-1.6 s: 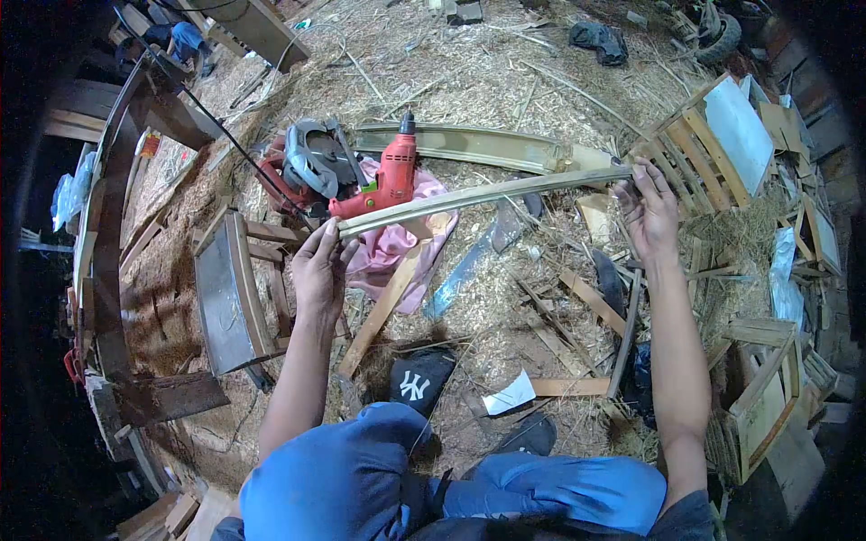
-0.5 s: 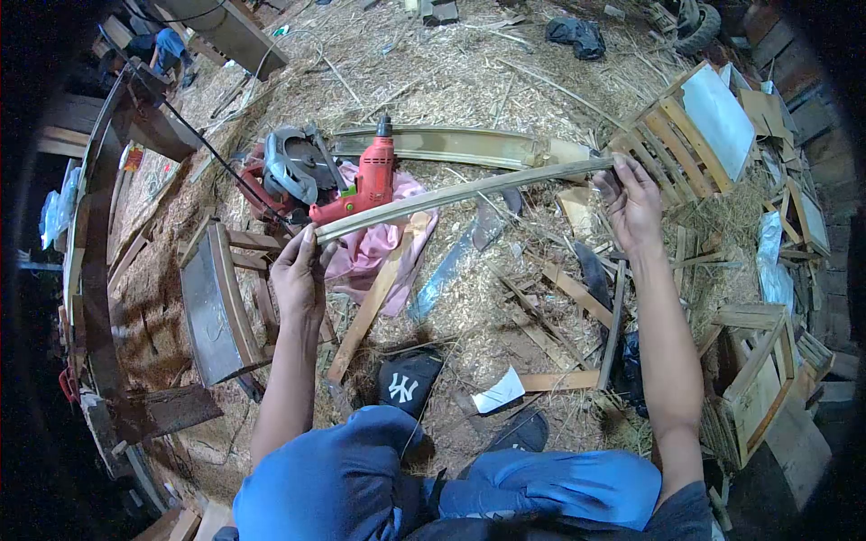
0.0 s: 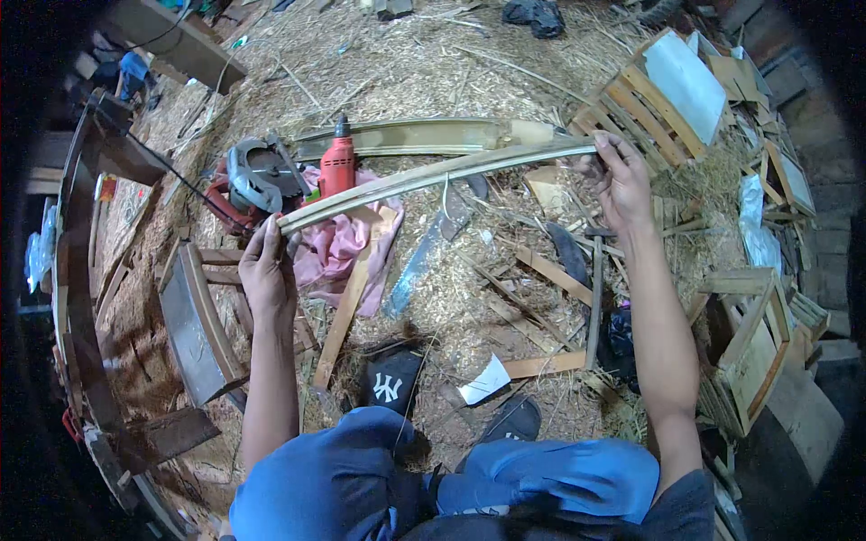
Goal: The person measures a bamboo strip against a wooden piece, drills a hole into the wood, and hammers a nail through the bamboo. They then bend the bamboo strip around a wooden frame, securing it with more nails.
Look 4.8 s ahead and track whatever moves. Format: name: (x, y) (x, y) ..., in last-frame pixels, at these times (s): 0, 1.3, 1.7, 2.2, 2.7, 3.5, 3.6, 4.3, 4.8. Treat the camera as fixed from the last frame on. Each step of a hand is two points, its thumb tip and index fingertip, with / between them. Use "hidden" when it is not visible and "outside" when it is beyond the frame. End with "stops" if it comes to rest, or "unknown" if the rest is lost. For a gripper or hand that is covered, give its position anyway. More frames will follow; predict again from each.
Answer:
long pale bamboo strip: (438, 169) (480, 248) (487, 259) (591, 215) (635, 253) (594, 242) (590, 243) (590, 242) (603, 207)
thin greenish bamboo strip: (438, 177) (474, 251) (480, 261) (470, 267) stops
narrow split bamboo strip: hidden (599, 246) (599, 246) (599, 246) (599, 246) (599, 246) (599, 246) (595, 271) (704, 285)
left hand: (268, 222)/(274, 209) (345, 248)/(347, 238) (363, 265)/(361, 256) (410, 223)/(410, 212) (528, 195)/(523, 187) (509, 207)/(505, 202) (506, 207)/(503, 203) (498, 205)/(497, 196) (475, 162)/(479, 166)
right hand: (602, 137)/(594, 132) (592, 240)/(592, 233) (588, 250)/(591, 242) (692, 263)/(693, 259) (709, 297)/(712, 290) (668, 269)/(671, 265) (659, 275)/(660, 272) (659, 296)/(666, 289) (739, 283)/(745, 274)

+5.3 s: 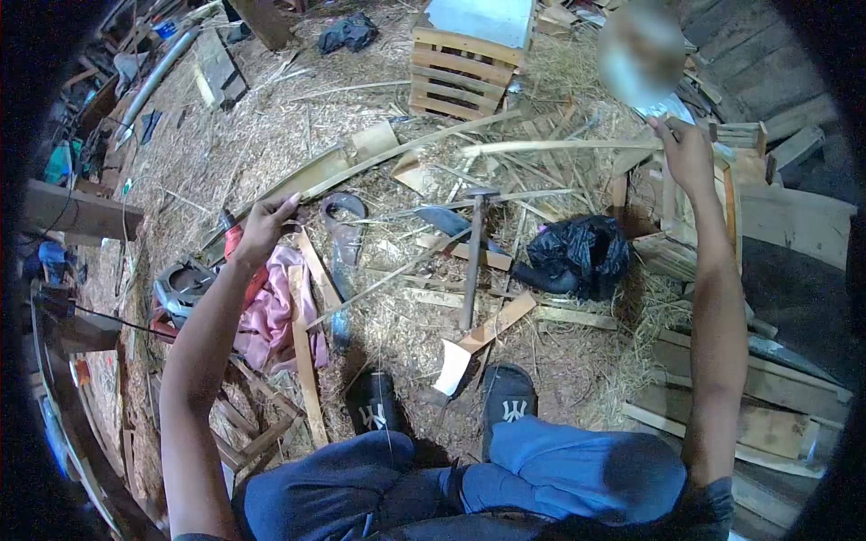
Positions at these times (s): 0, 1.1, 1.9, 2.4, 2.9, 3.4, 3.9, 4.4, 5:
long pale bamboo strip: (403, 146) (434, 175) (429, 189) (417, 218) (420, 189) (416, 179) (417, 179) (409, 181) (414, 186)
narrow split bamboo strip: (582, 145) (444, 180) (462, 198) (481, 171) stops
slim pale bamboo strip: hidden hidden hidden hidden (521, 248) (618, 181) (449, 189) (427, 186) (423, 190)
left hand: (295, 192)/(305, 203) (326, 186)/(342, 197) (315, 201)/(322, 197) (298, 213)/(306, 210) (288, 201)/(296, 200) (287, 195)/(296, 194) (315, 182)/(328, 182) (307, 181)/(328, 183) (316, 179)/(330, 182)
right hand: (652, 117)/(664, 131) (535, 175)/(543, 162) (534, 179)/(537, 168) (500, 295)/(499, 281) (539, 246)/(536, 237) (661, 173)/(660, 164) (521, 184)/(515, 174) (520, 185)/(515, 174) (510, 190)/(507, 179)

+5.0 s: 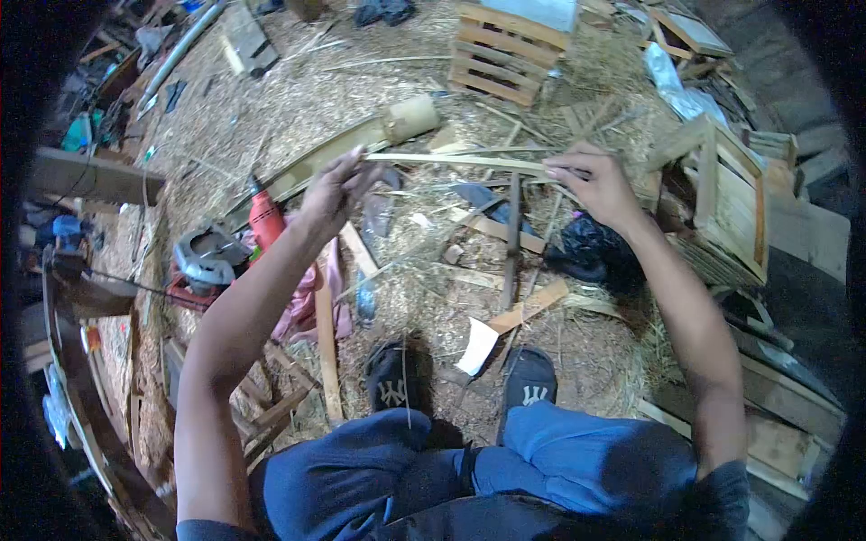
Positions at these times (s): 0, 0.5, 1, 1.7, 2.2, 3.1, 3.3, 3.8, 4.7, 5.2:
long pale bamboo strip: (457, 158) (481, 158) (476, 158) (452, 151) (462, 170) (464, 133) (467, 132) (461, 159) (415, 197) (349, 195)
slim pale bamboo strip: (467, 162) (479, 165) (473, 163) (460, 162) (466, 173) (479, 136) (480, 133) (464, 161) (436, 192) (500, 149)
left hand: (354, 145)/(368, 149) (322, 157)/(334, 162) (318, 161)/(328, 162) (333, 161)/(311, 140) (402, 202)/(403, 166) (312, 139)/(330, 141) (311, 140)/(327, 142) (330, 163)/(335, 164) (395, 204)/(393, 212) (325, 208)/(327, 203)
right hand: (555, 170)/(552, 159) (616, 167)/(612, 181) (612, 163)/(603, 165) (584, 163)/(577, 162) (580, 159)/(574, 158) (624, 142)/(616, 137) (623, 143)/(615, 136) (598, 147)/(590, 142) (532, 162)/(524, 153) (547, 129)/(532, 128)

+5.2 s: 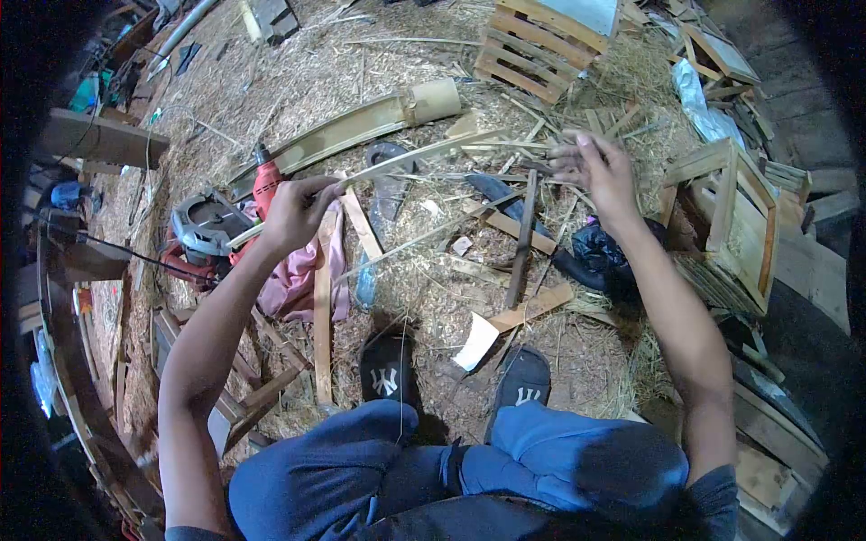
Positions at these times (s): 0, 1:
long pale bamboo strip: (363, 174) (287, 226)
left hand: (337, 186)/(339, 181) (264, 245)/(265, 237)
right hand: (580, 132)/(563, 129) (411, 168)/(393, 170)

